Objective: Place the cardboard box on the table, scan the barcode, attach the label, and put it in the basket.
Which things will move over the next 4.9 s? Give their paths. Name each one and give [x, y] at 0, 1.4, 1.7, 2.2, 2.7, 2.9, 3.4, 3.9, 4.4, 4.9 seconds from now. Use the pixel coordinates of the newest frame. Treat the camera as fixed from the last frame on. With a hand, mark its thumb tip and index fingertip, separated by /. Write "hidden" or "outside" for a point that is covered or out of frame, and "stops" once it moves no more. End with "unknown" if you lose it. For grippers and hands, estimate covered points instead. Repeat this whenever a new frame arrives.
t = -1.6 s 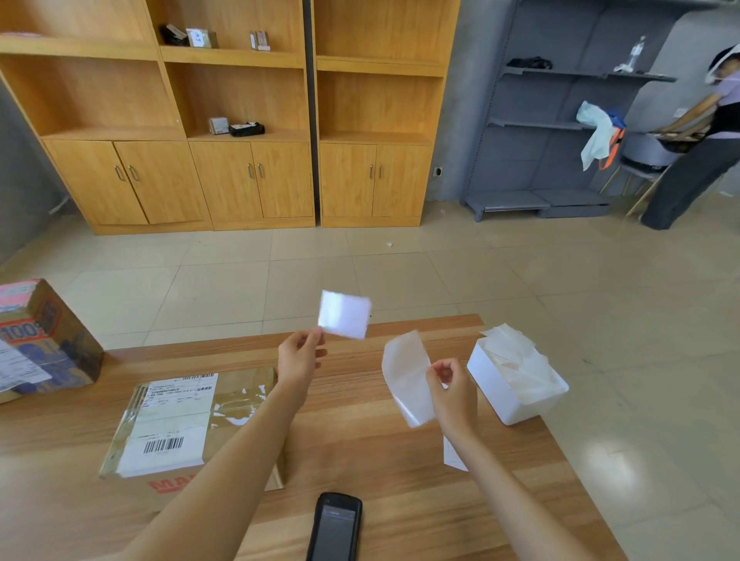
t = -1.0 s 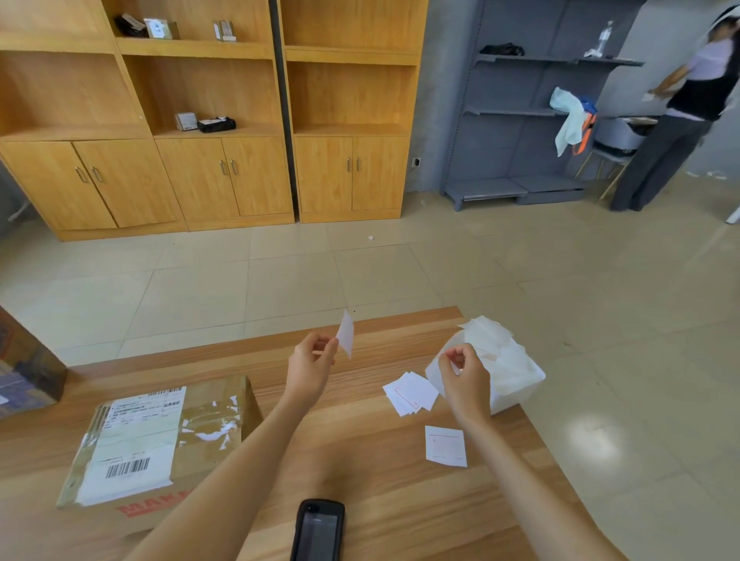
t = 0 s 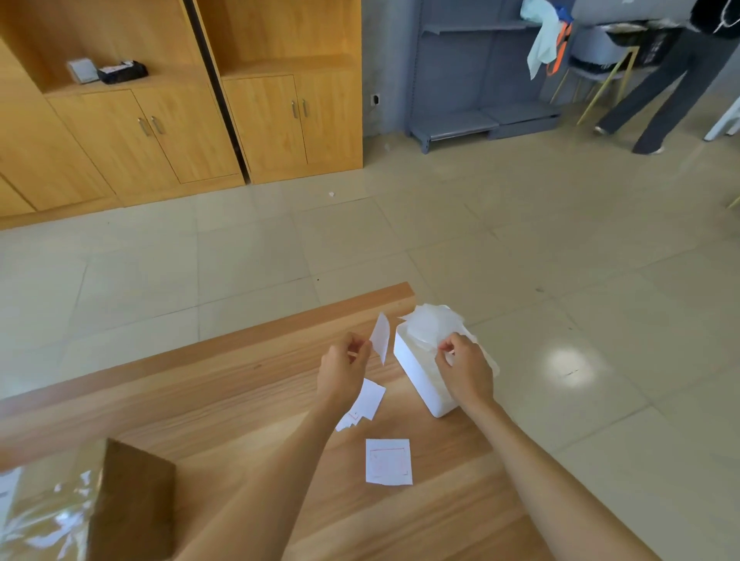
white label with red characters: [380, 338] [292, 354] [220, 387] [132, 450] [55, 517] [53, 519] [58, 522] [42, 527] [62, 515] [60, 521]
left hand: [365, 344]/[370, 348] [280, 382]/[269, 381] [177, 399]/[186, 409] [81, 470]/[95, 476] outside outside/[0, 553] outside/[3, 547] [12, 549]/[25, 507] outside/[49, 530] outside/[29, 531]
right hand: [442, 351]/[442, 352] [312, 354]/[312, 361] [249, 389]/[246, 398] [165, 440]/[167, 456] [94, 494]/[102, 507] [90, 496]/[100, 506] [93, 494]/[108, 505] [29, 535]/[66, 479] outside/[85, 509] [54, 556]/[117, 493]

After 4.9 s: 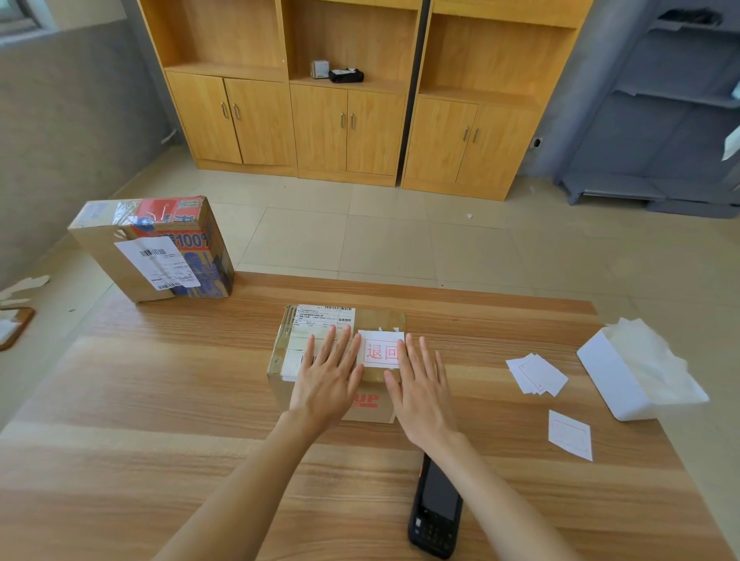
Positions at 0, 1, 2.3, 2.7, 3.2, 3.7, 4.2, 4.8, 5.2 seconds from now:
white label with red characters: [380, 349] [381, 351] [218, 458] outside outside outside outside outside outside
brown MAKEUP cardboard box: [336, 361] [341, 357] [154, 523] outside outside outside outside outside outside
left hand: [356, 359]/[346, 351] [294, 319]/[312, 338] outside/[52, 555] outside unknown
right hand: [389, 365]/[404, 351] [397, 325]/[375, 344] [213, 416]/[190, 466] [70, 525]/outside outside outside outside outside outside

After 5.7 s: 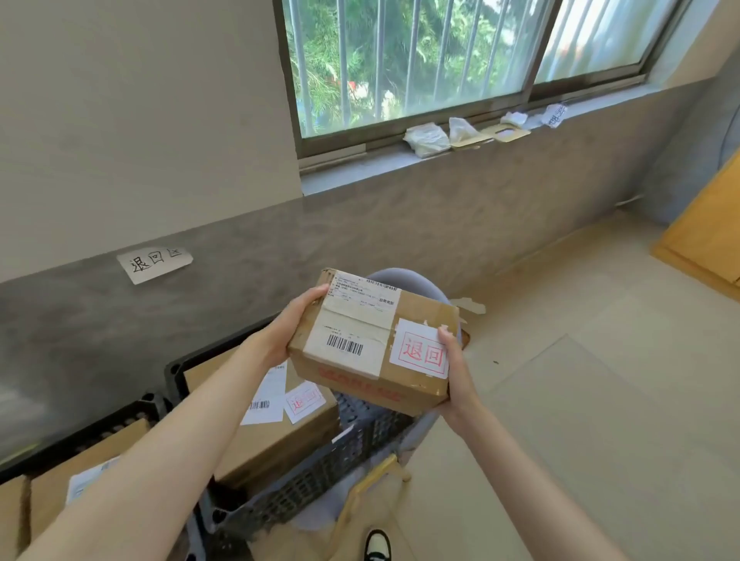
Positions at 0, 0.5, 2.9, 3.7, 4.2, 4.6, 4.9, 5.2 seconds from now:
white label with red characters: [420, 349] [399, 315] [364, 364] [361, 366] [361, 366] hidden hidden hidden
brown MAKEUP cardboard box: [375, 341] [368, 303] [353, 350] [347, 358] [347, 358] [347, 358] hidden hidden
left hand: [330, 287]/[347, 307] [336, 258]/[346, 278] [352, 314]/[346, 319] [332, 306]/[325, 299] [365, 349]/[365, 332] [540, 545]/[544, 487] outside unknown
right hand: [436, 330]/[411, 333] [410, 305]/[400, 314] [370, 350]/[388, 365] [359, 332]/[377, 309] [404, 380]/[437, 346] outside unknown

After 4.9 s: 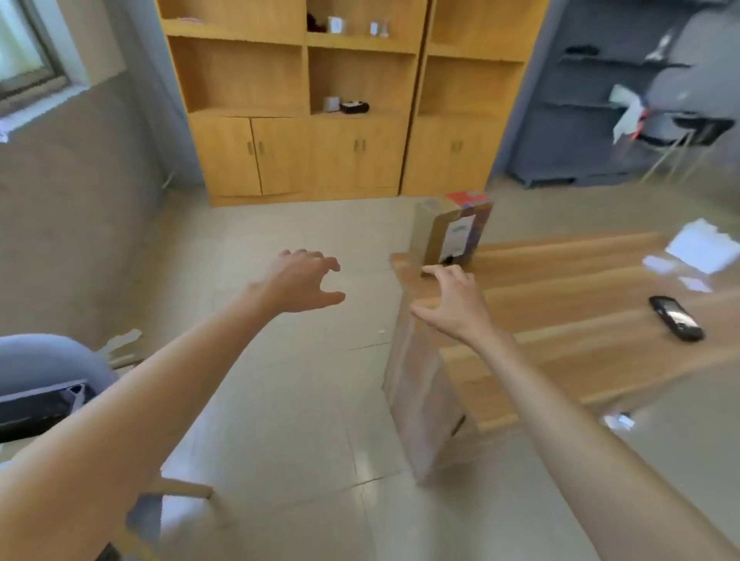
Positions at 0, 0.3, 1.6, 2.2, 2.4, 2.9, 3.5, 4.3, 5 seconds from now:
cardboard box with red and blue print: [451, 230] [451, 230] [451, 230] [451, 230] [451, 230] [452, 231] [532, 232] [602, 235] [607, 230]
left hand: [346, 291]/[340, 263] [534, 256]/[523, 226] [533, 204]/[514, 189] [497, 210]/[476, 188] [484, 217]/[463, 185] [455, 230]/[446, 194] [529, 221]/[519, 193] [630, 244]/[574, 244] [613, 226]/[560, 258]
right hand: [409, 304]/[424, 268] [614, 290]/[628, 252] [563, 211]/[559, 189] [511, 216]/[499, 189] [502, 220]/[490, 188] [483, 223]/[463, 191] [562, 217]/[533, 191] [631, 223]/[628, 198] [644, 220]/[627, 217]

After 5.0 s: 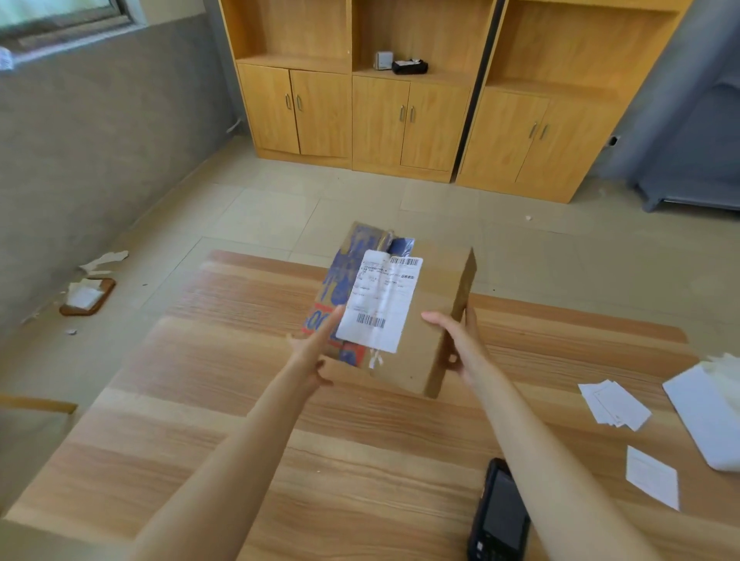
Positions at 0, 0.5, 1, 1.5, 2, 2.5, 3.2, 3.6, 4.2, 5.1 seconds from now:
cardboard box with red and blue print: [391, 309] [403, 359] [415, 372] stops
black handheld barcode scanner: [499, 515] [499, 515] [499, 515] [499, 515] [511, 528] [505, 518] [502, 418] [451, 423] [429, 455] [431, 457]
left hand: [350, 307]/[311, 327] [375, 368]/[357, 342] [390, 376]/[368, 344] [392, 377]/[353, 349] [400, 412]/[348, 364] [403, 425]/[357, 371] [406, 416]/[356, 362] [403, 414]/[350, 365] [403, 420]/[347, 367] [395, 417]/[347, 368]
right hand: [420, 314]/[441, 298] [442, 358]/[444, 347] [446, 369]/[457, 372] [461, 378]/[487, 381] [475, 496]/[544, 488] [464, 511]/[527, 514] [483, 409]/[476, 392] [430, 436]/[434, 396] [404, 476]/[422, 426] [407, 483]/[424, 428]

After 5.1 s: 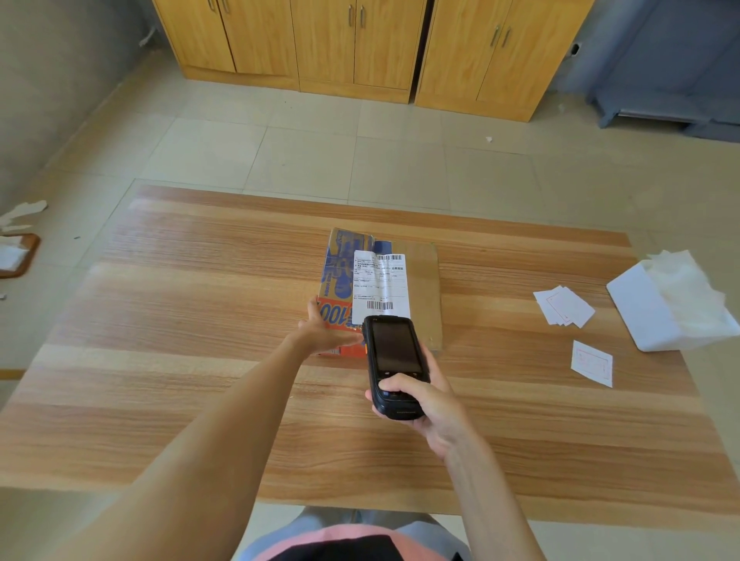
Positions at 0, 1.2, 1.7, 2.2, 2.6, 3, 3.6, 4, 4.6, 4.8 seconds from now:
black handheld barcode scanner: [397, 365] [467, 389] [467, 394] [471, 397] [468, 388] stops
white label with faint red print: [592, 363] [592, 363] [592, 363] [592, 363] [592, 363] [592, 363] [592, 363] [590, 362] [582, 368] [578, 375]
left hand: [362, 338]/[310, 298] [365, 338]/[310, 297] [365, 338]/[310, 297] [367, 338]/[314, 299] [378, 293]/[353, 264] [440, 310]/[422, 279] [560, 345]/[532, 317] [553, 358]/[525, 338] [549, 357]/[520, 333] [546, 353]/[519, 330]
right hand: [376, 392]/[389, 342] [441, 406]/[486, 372] [444, 422]/[485, 390] [458, 411]/[497, 391] [469, 347]/[480, 336] [535, 370]/[547, 357] [620, 374]/[622, 359] [598, 372]/[604, 342] [582, 386]/[594, 356] [591, 382]/[589, 360]

